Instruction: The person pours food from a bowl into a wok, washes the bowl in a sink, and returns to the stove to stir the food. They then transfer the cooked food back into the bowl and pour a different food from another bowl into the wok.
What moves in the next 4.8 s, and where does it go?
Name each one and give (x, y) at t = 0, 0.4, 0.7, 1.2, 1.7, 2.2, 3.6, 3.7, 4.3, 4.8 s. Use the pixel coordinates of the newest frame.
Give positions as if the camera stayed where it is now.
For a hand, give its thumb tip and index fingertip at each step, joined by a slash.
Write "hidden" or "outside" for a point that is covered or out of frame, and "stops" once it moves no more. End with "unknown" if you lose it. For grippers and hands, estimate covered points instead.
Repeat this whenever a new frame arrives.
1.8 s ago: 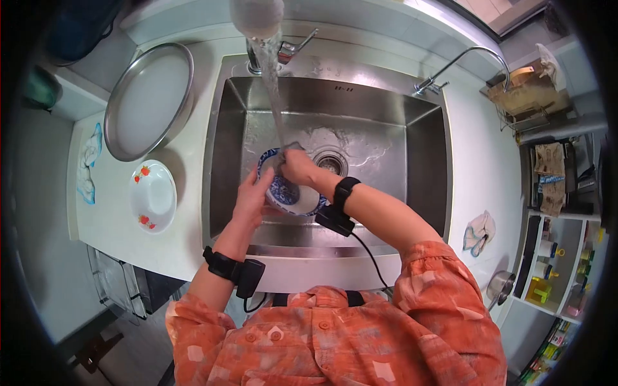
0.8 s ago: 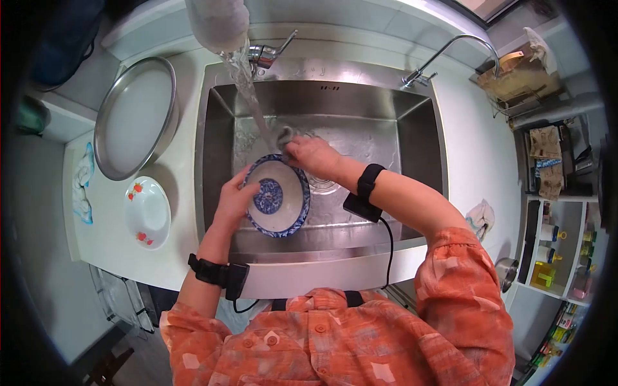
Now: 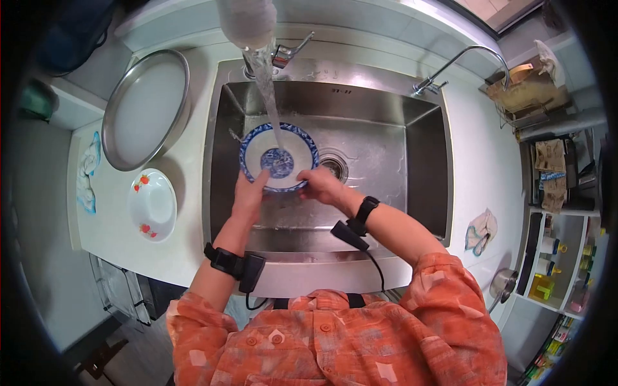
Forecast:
blue and white patterned bowl: (278, 158) (289, 175) (280, 176) (289, 183) (291, 191) (264, 161) (295, 157) (291, 156) (291, 186) (329, 189)
gray scrubbing cloth: (314, 181) (324, 200) (308, 164) (314, 173) (319, 180) (292, 187) (374, 151) (380, 147) stops
left hand: (262, 174)/(251, 161) (274, 207)/(282, 203) (280, 197)/(280, 191) (285, 209)/(287, 203) (282, 213)/(287, 206) (257, 161)/(260, 151) (293, 184)/(291, 183) (291, 187)/(287, 185) (283, 223)/(285, 220) (296, 209)/(298, 178)
right hand: (297, 176)/(296, 177) (314, 180)/(317, 181) (307, 166)/(312, 172) (297, 143)/(299, 147) (302, 156)/(301, 164) (294, 175)/(293, 180) (368, 135)/(365, 123) (349, 104)/(347, 90) (321, 175)/(327, 182) (358, 205)/(350, 199)

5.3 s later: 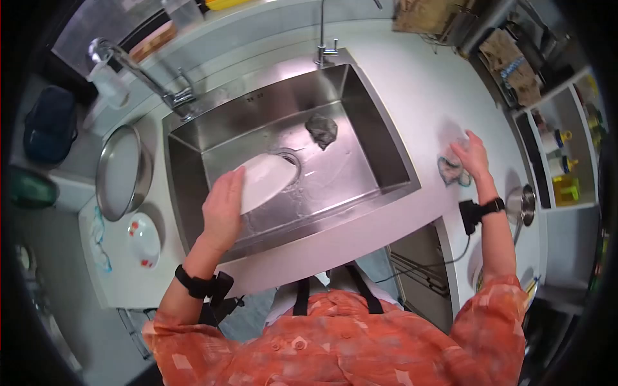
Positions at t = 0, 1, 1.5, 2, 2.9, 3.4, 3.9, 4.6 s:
blue and white patterned bowl: (264, 180) (373, 163) (339, 123) (365, 151) (431, 180) (460, 185) (436, 237) (459, 365)
beige dish towel with blue trim: (454, 168) (404, 160) (383, 168) (405, 145) (445, 190) (461, 210) (442, 171) (465, 174)
left hand: (232, 201)/(240, 170) (357, 160)/(382, 139) (330, 147)/(328, 131) (372, 173)/(382, 168) (409, 184)/(416, 173) (463, 233)/(471, 215) (455, 173)/(457, 174) (471, 328)/(472, 322)
right hand: (455, 144)/(464, 131) (403, 152)/(398, 147) (389, 171)/(388, 153) (434, 121)/(430, 108) (478, 200)/(465, 183) (473, 221)/(460, 205) (456, 267)/(451, 247) (451, 382)/(456, 372)

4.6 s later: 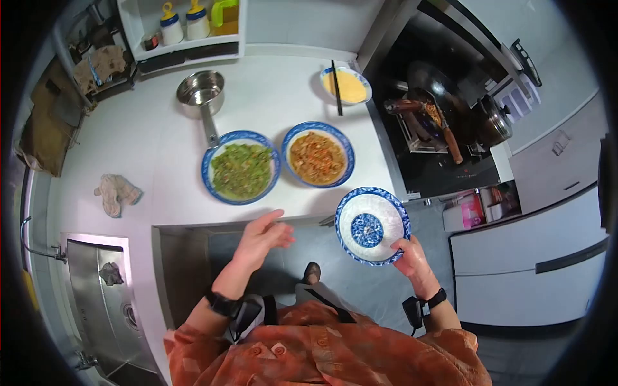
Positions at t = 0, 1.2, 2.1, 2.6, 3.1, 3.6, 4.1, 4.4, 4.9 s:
blue and white patterned bowl: (372, 227) (361, 168) stops
metal spatula with wooden handle: (444, 127) (444, 127) (489, 130) (478, 137) (490, 131) (481, 137) (488, 131) (483, 130) (489, 121)
left hand: (282, 225)/(284, 215) (340, 139)/(329, 133) (413, 116)/(405, 103) (411, 118)/(403, 104) (410, 118)/(402, 105) (413, 119)/(404, 105) (409, 119)/(402, 105) (410, 119)/(406, 104) (410, 117)/(407, 102)
right hand: (394, 245)/(387, 230) (465, 164)/(470, 148) (516, 137)/(512, 134) (504, 142)/(499, 143) (518, 136)/(513, 136) (511, 142)/(506, 141) (516, 135)/(511, 134) (510, 133)/(505, 131) (516, 128)/(514, 124)

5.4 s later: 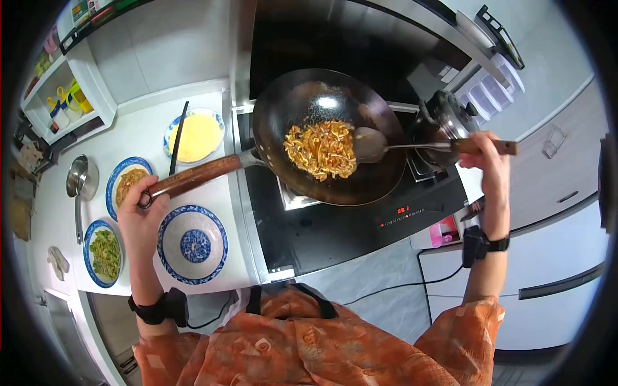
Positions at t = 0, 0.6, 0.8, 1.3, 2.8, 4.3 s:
metal spatula with wooden handle: (430, 146) (396, 136) (391, 143) (398, 151) (374, 124) (417, 117)
right hand: (479, 134)/(470, 138) (452, 143)/(445, 134) (446, 149)/(442, 141) (464, 161)/(458, 151) (426, 137)/(420, 119) (457, 89)/(450, 93)

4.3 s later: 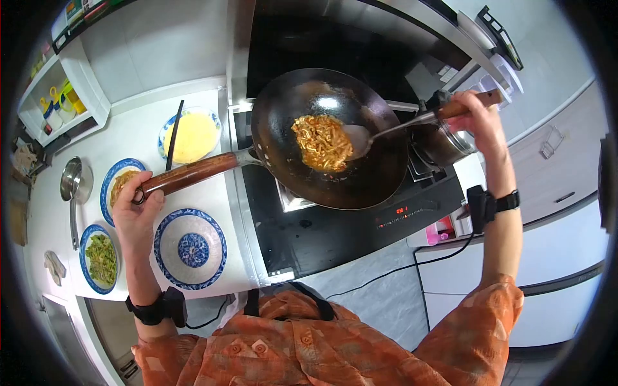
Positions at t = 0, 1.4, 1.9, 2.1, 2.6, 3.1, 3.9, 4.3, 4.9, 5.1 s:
metal spatula with wooden handle: (420, 120) (407, 103) (402, 131) (396, 141) (406, 134) (408, 134) (414, 135) (427, 130) (409, 99) (385, 116)
right hand: (462, 93)/(455, 97) (443, 108)/(440, 101) (462, 146)/(453, 131) (447, 144)/(440, 129) (460, 132)/(454, 122) (451, 135)/(447, 128) (461, 136)/(456, 132) (476, 128)/(470, 128) (447, 96)/(442, 92) (426, 125)/(420, 115)

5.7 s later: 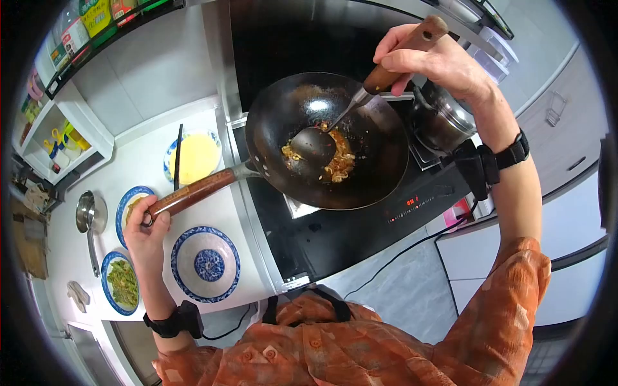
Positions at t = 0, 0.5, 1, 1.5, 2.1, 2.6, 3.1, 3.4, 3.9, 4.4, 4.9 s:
metal spatula with wooden handle: (360, 97) (352, 84) (378, 115) (418, 99) (394, 81) (377, 84) (389, 109) (414, 132) (448, 103) (431, 101) (435, 160)
left hand: (164, 215)/(156, 199) (165, 217)/(157, 198) (165, 216)/(155, 198) (170, 220)/(137, 208) (165, 230)/(135, 214) (164, 226)/(136, 208) (165, 225)/(136, 206) (169, 227)/(138, 207) (175, 294)/(160, 285) (189, 287)/(176, 276) (191, 290)/(184, 283)
right hand: (388, 63)/(380, 62) (383, 31)/(377, 39) (420, 89)/(412, 82) (447, 60)/(441, 70) (420, 63)/(414, 62) (414, 53)/(407, 55) (436, 75)/(424, 73) (470, 116)/(459, 102) (484, 74)/(480, 81) (472, 89)/(467, 86) (472, 184)/(472, 174)

